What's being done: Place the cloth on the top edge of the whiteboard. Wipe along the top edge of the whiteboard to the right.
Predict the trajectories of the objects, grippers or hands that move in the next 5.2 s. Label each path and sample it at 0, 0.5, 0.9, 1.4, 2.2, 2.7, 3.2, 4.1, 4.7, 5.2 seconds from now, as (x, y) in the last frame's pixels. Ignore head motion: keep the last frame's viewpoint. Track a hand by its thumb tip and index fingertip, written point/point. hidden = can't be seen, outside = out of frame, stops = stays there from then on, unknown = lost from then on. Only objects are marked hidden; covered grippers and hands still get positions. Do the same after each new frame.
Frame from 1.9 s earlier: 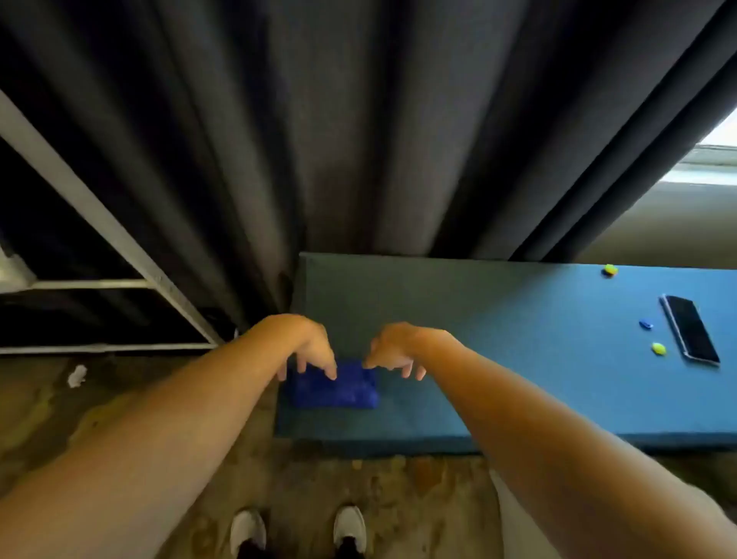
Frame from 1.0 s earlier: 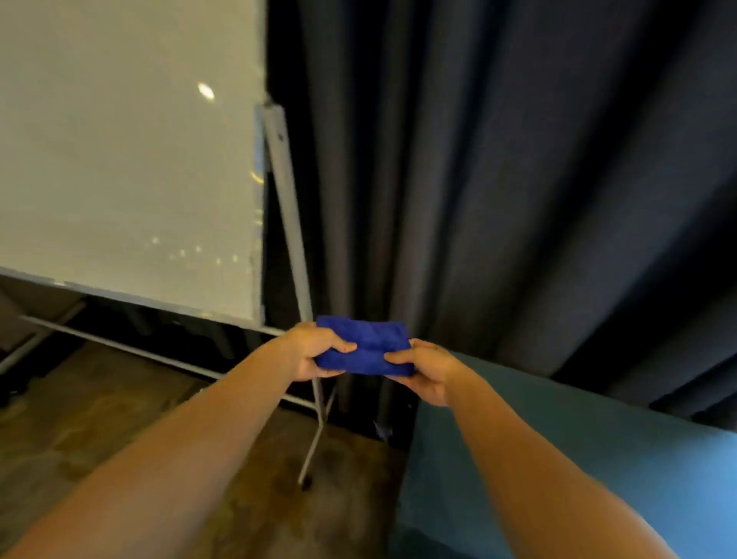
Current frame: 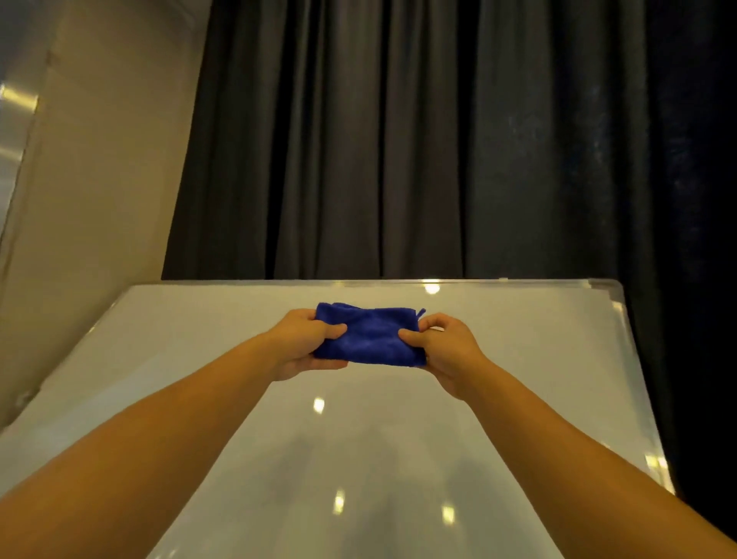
blue cloth: (370, 334) (346, 278) (340, 271) (345, 274) (346, 277) (344, 278) (391, 283) (550, 282) (578, 284) (602, 294)
left hand: (346, 329)/(342, 320) (335, 272)/(329, 270) (332, 265)/(327, 271) (334, 301)/(325, 269) (341, 304)/(325, 274) (350, 308)/(333, 276) (388, 309)/(365, 278) (516, 341)/(477, 295) (537, 338)/(498, 290) (570, 376)/(549, 310)
right hand: (400, 330)/(409, 328) (369, 275)/(373, 270) (328, 290)/(334, 265) (322, 291)/(339, 268) (337, 298)/(340, 278) (329, 299)/(337, 278) (378, 304)/(383, 284) (510, 298)/(528, 275) (553, 307)/(572, 278) (570, 309)/(606, 290)

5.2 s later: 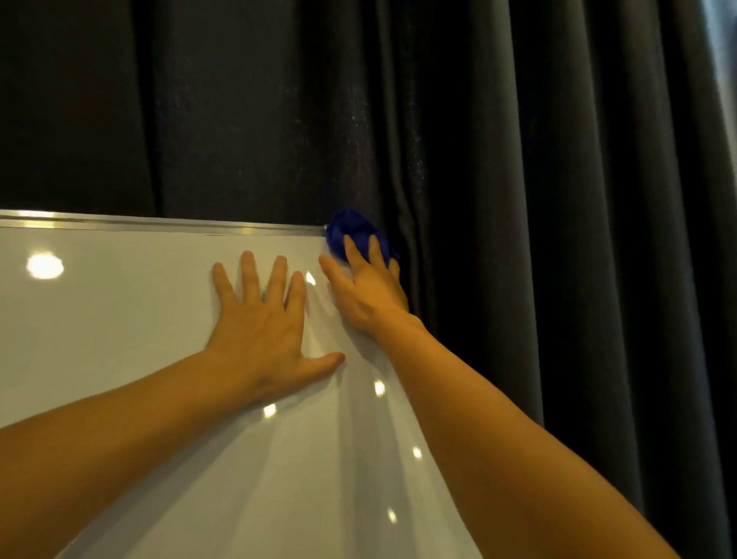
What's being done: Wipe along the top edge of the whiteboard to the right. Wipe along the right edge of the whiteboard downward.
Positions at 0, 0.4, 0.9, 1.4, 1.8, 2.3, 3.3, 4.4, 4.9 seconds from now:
blue cloth: (358, 241) (403, 379) outside outside outside outside outside hidden hidden
left hand: (344, 350)/(298, 265) (363, 434)/(357, 328) outside/(425, 450) outside outside outside outside unknown
right hand: (323, 262)/(349, 238) (344, 409)/(387, 365) outside outside outside outside outside unknown

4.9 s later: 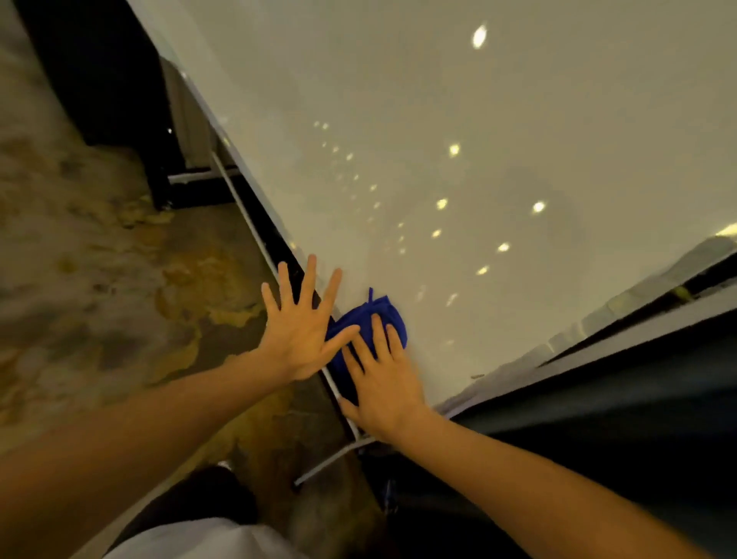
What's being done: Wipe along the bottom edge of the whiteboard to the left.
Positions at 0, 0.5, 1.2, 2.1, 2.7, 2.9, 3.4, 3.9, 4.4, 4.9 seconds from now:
blue cloth: (366, 340) (304, 249) (327, 304) (332, 319) (276, 235) (259, 201) (236, 164) (197, 93) (175, 61) (164, 40)
left hand: (356, 324)/(333, 269) (333, 318)/(283, 305) (413, 318)/(356, 345) (432, 307)/(365, 334) (384, 265)/(330, 281) (348, 232)/(305, 243) (329, 190)/(289, 204) (272, 108)/(241, 137) (224, 65)/(205, 89) (187, 24)/(183, 38)
right hand: (335, 394)/(345, 337) (306, 294)/(291, 263) (346, 315)/(318, 312) (357, 323)/(326, 326) (297, 252)/(270, 245) (279, 231)/(258, 217) (245, 194)/(232, 181) (202, 122)/(193, 109) (178, 87)/(171, 77) (171, 46)/(163, 51)

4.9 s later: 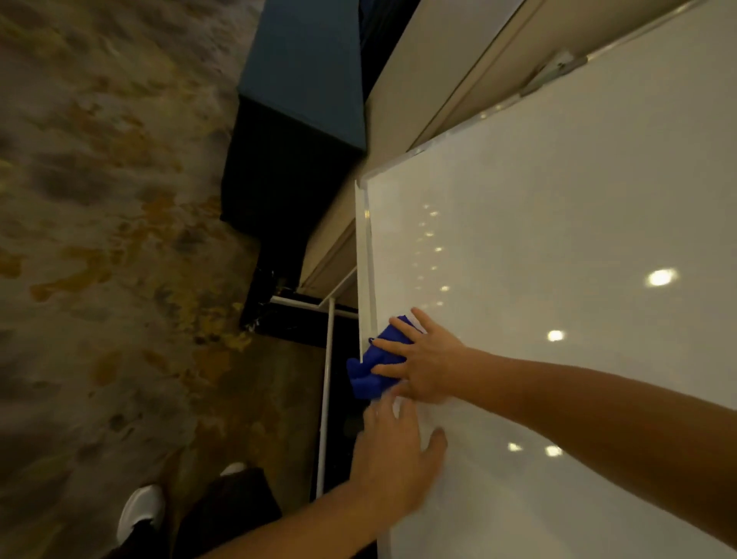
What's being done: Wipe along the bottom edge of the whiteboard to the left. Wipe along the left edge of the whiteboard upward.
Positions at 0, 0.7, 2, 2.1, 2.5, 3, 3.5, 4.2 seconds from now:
blue cloth: (382, 358) (378, 197) (477, 115) (431, 141) (459, 127) (489, 124) (539, 105) (675, 18)
left hand: (440, 423)/(414, 390) (381, 208)/(365, 197) (425, 169)/(409, 171) (420, 178)/(406, 171) (425, 191)/(400, 164) (440, 181)/(424, 157) (502, 152)/(484, 136) (644, 119)/(619, 101)
right hand: (389, 389)/(370, 362) (381, 205)/(364, 203) (438, 132)/(465, 121) (404, 154)/(424, 146) (425, 144)/(443, 128) (441, 145)/(463, 130) (505, 120)/(538, 110) (625, 40)/(630, 21)

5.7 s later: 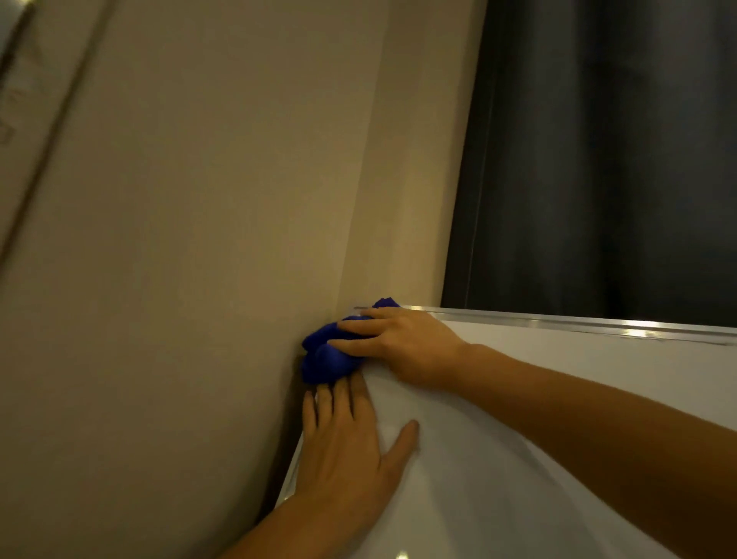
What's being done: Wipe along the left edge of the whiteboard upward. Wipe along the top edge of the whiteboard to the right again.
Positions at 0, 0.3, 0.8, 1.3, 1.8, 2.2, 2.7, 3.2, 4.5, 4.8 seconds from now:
blue cloth: (348, 342) (398, 308) (487, 312) (679, 326) outside outside outside outside hidden hidden
left hand: (412, 418)/(348, 355) (414, 419)/(347, 357) (432, 412)/(354, 353) (498, 380)/(404, 326) (639, 386)/(514, 316) outside/(706, 358) outside outside unknown
right hand: (371, 355)/(329, 333) (377, 330)/(358, 295) (436, 340)/(442, 289) (615, 341)/(620, 287) outside outside outside outside unknown

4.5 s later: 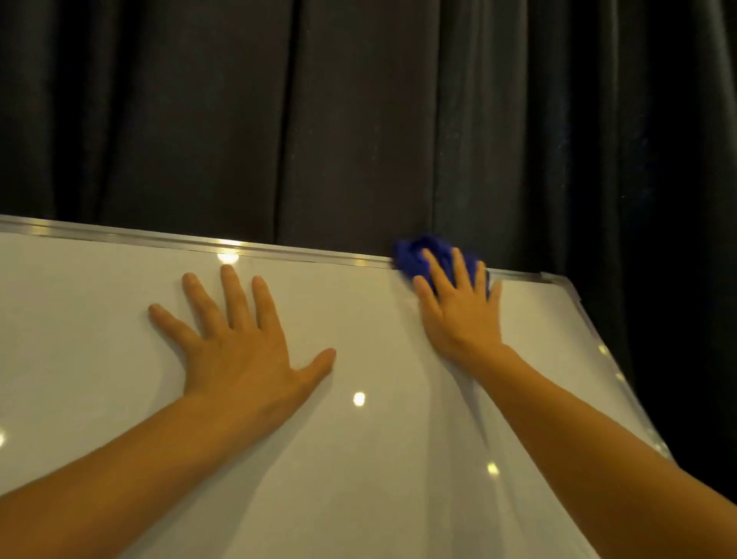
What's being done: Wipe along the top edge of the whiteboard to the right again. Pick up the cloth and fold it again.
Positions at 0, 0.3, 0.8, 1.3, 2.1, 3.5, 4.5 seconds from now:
blue cloth: (441, 266) (433, 284) (489, 280) (572, 288) outside hidden outside
left hand: (332, 344)/(254, 273) (471, 343)/(387, 288) (523, 351)/(438, 295) (595, 397)/(528, 325) outside unknown
right hand: (422, 280)/(434, 249) (432, 318)/(412, 281) (489, 307)/(476, 271) (571, 302)/(571, 281) outside unknown

